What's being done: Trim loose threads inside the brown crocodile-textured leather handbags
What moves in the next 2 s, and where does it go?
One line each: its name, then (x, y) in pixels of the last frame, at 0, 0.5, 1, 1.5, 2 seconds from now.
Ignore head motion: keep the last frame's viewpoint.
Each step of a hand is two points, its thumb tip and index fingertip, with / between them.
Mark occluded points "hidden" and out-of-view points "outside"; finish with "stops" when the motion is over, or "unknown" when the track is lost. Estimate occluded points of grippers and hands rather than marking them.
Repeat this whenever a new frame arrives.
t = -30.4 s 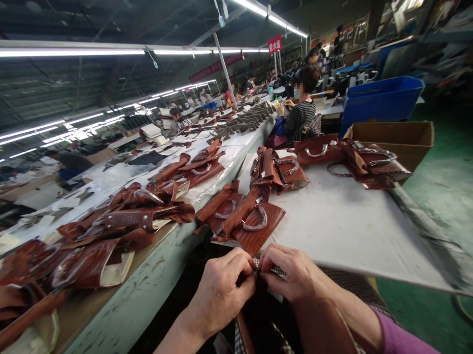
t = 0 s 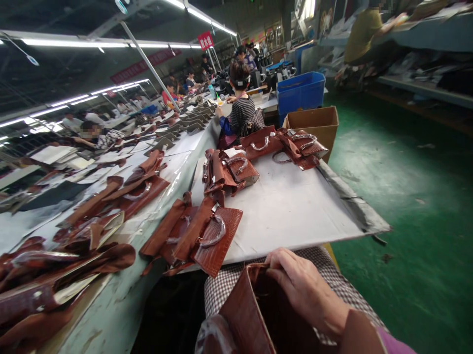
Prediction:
brown crocodile-textured leather handbag: (262, 315) (236, 349) outside outside (237, 345)
right hand: (272, 270)/(276, 278) (238, 293)/(237, 301) (231, 301)/(230, 309) (231, 303)/(231, 309) (242, 291)/(237, 295)

